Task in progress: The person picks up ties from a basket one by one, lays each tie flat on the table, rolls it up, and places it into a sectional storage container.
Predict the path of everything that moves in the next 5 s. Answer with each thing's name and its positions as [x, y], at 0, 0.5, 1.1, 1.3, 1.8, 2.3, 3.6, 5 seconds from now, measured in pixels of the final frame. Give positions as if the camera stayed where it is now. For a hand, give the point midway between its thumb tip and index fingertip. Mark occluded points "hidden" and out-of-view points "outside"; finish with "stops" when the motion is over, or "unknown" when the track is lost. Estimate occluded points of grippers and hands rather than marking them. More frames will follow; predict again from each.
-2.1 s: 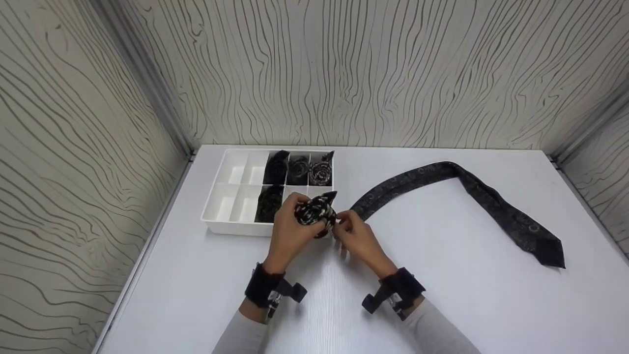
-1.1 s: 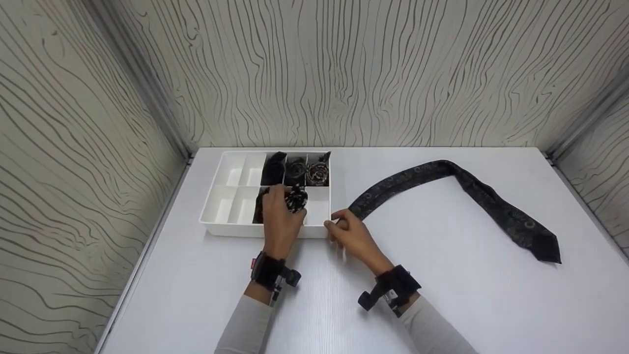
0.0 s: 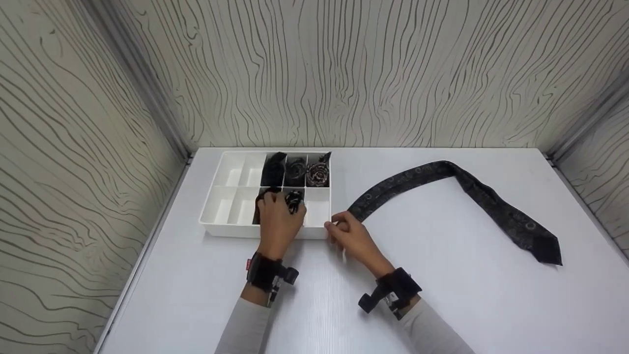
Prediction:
dark gray paisley tie: [448, 169] [448, 169] [444, 171] [434, 178] [418, 193] [397, 211] [377, 261] [384, 260]
left hand: [301, 209] [293, 211] [330, 266] [337, 279] [301, 283] [269, 274] [234, 250] [249, 250]
right hand: [335, 230] [342, 229] [353, 257] [349, 271] [377, 263] [461, 236] [494, 262] [413, 277]

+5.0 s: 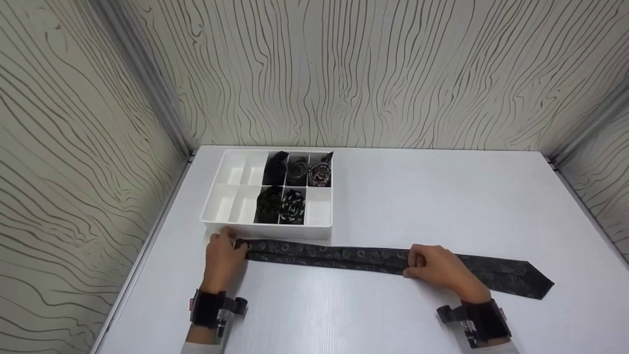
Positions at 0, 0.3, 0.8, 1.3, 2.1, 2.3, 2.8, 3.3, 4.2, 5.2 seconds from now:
dark gray paisley tie: [385, 261] [387, 261] [390, 260] [397, 259] [399, 258] [397, 259] [409, 260] [419, 261] [421, 263] [425, 264]
left hand: [250, 249] [259, 248] [269, 250] [273, 253] [289, 254] [284, 251] [296, 254] [304, 260] [301, 267] [309, 270]
right hand: [414, 278] [414, 278] [415, 277] [419, 274] [408, 269] [404, 271] [357, 278] [316, 284] [315, 272] [322, 277]

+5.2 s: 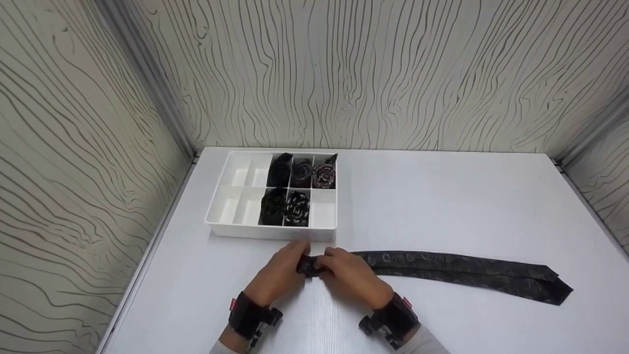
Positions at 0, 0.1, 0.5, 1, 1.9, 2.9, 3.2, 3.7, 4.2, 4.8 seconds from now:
dark gray paisley tie: [430, 266] [430, 266] [431, 266] [431, 266] [434, 267] [434, 268] [433, 269] [431, 270] [423, 271] [416, 273]
left hand: [313, 273] [311, 274] [309, 275] [315, 276] [328, 275] [332, 279] [334, 279] [339, 281] [341, 283] [345, 283]
right hand: [326, 279] [326, 279] [320, 282] [322, 283] [327, 278] [333, 279] [336, 279] [340, 281] stops

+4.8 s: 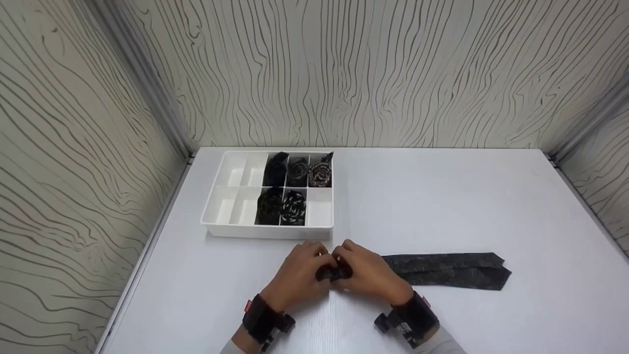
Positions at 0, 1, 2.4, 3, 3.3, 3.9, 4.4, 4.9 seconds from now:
dark gray paisley tie: [413, 269] [405, 270] [402, 271] [398, 271] [399, 271] [354, 284] [360, 284] [359, 283]
left hand: [342, 281] [346, 283] [350, 287] [351, 286] [353, 289] [361, 289] stops
right hand: [341, 281] [341, 282] [350, 284] [349, 286] [351, 286] [355, 287] [362, 290] [372, 289]

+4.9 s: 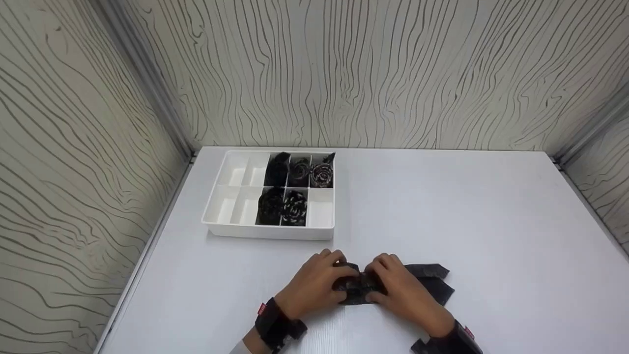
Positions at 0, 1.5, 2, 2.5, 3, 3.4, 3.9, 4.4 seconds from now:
left hand: [360, 293] [362, 294] [357, 284] [354, 282] [356, 284] [357, 286] [364, 289] [364, 292]
right hand: [372, 291] [365, 293] [380, 281] [386, 268] [370, 277] [361, 281] [363, 283] [361, 287]

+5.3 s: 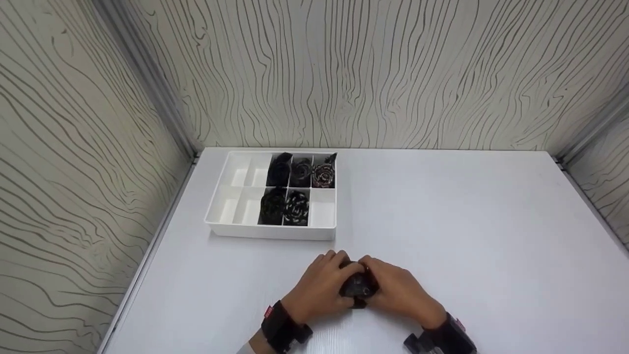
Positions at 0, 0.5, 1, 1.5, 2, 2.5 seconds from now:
dark gray paisley tie: [359, 284] [358, 281] [353, 273] [347, 266] [334, 235] hidden
left hand: [368, 294] [357, 278] [361, 270] [359, 273] [342, 242] unknown
right hand: [363, 290] [370, 293] [365, 278] [361, 274] [357, 245] unknown

